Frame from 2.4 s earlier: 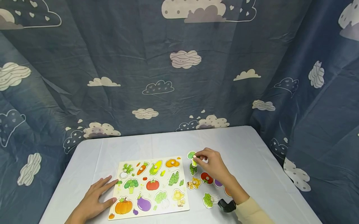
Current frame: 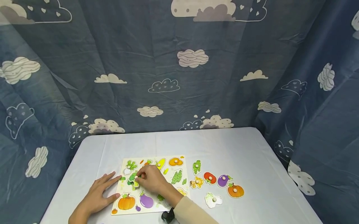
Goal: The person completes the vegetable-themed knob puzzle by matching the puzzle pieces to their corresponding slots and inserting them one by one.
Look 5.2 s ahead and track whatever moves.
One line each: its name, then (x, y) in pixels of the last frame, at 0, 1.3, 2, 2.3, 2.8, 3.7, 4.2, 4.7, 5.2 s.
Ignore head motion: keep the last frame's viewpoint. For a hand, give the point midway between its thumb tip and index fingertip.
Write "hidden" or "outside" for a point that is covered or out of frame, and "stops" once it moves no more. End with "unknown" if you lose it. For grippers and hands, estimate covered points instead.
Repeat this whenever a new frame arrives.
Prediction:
right hand: (142, 177) (139, 180) (150, 175) (163, 170) (187, 168) (213, 172) (215, 176) stops

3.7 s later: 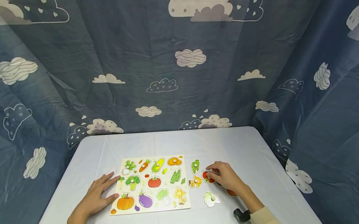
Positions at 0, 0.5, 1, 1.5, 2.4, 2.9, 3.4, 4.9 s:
red tomato puzzle piece: (208, 177) (208, 177) (208, 177) (208, 174) (195, 170) (181, 171) (170, 172) (153, 182)
right hand: (211, 171) (213, 175) (213, 177) (213, 174) (199, 170) (185, 170) (174, 171) (159, 181)

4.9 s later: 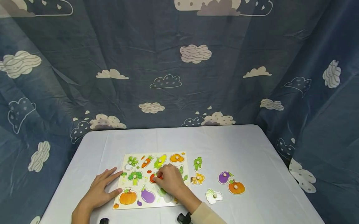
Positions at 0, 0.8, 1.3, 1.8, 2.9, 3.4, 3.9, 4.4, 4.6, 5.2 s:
green pea pod puzzle piece: (197, 164) (197, 164) (197, 164) hidden (198, 163) (198, 159) (198, 158) (195, 158) (192, 159) (183, 162)
right hand: (161, 177) (164, 175) (174, 169) (190, 160) (203, 163) (204, 159) (204, 158) (201, 158) (199, 158) (190, 161)

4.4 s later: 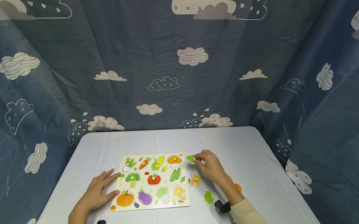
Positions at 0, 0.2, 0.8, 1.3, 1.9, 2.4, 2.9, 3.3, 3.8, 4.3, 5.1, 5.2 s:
green pea pod puzzle piece: (192, 159) (190, 160) (181, 163) (176, 171) (175, 175) stops
right hand: (198, 159) (196, 160) (187, 162) (182, 168) (180, 173) (180, 173) (179, 172) (182, 171) (197, 168) (212, 170) (233, 184) (233, 186)

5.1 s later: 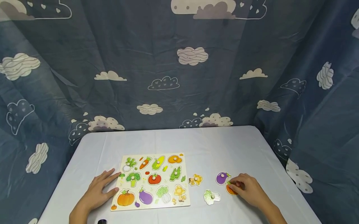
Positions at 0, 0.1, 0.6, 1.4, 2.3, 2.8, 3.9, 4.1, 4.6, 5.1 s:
orange pumpkin puzzle piece: (233, 189) (234, 189) (234, 188) (231, 182) (196, 173) (169, 178) (130, 194) (127, 197) (124, 199) (124, 199)
right hand: (233, 184) (234, 185) (237, 187) (236, 181) (200, 172) (173, 177) (137, 192) (133, 194) (130, 197) (129, 197)

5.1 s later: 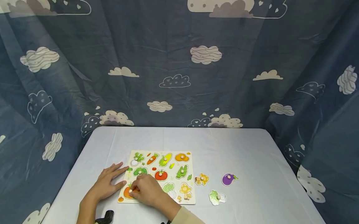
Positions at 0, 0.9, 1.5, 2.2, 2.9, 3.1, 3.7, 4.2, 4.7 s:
right hand: (136, 191) (149, 183) (171, 175) (201, 168) (229, 172) (233, 173) (233, 177) (235, 177) (231, 173)

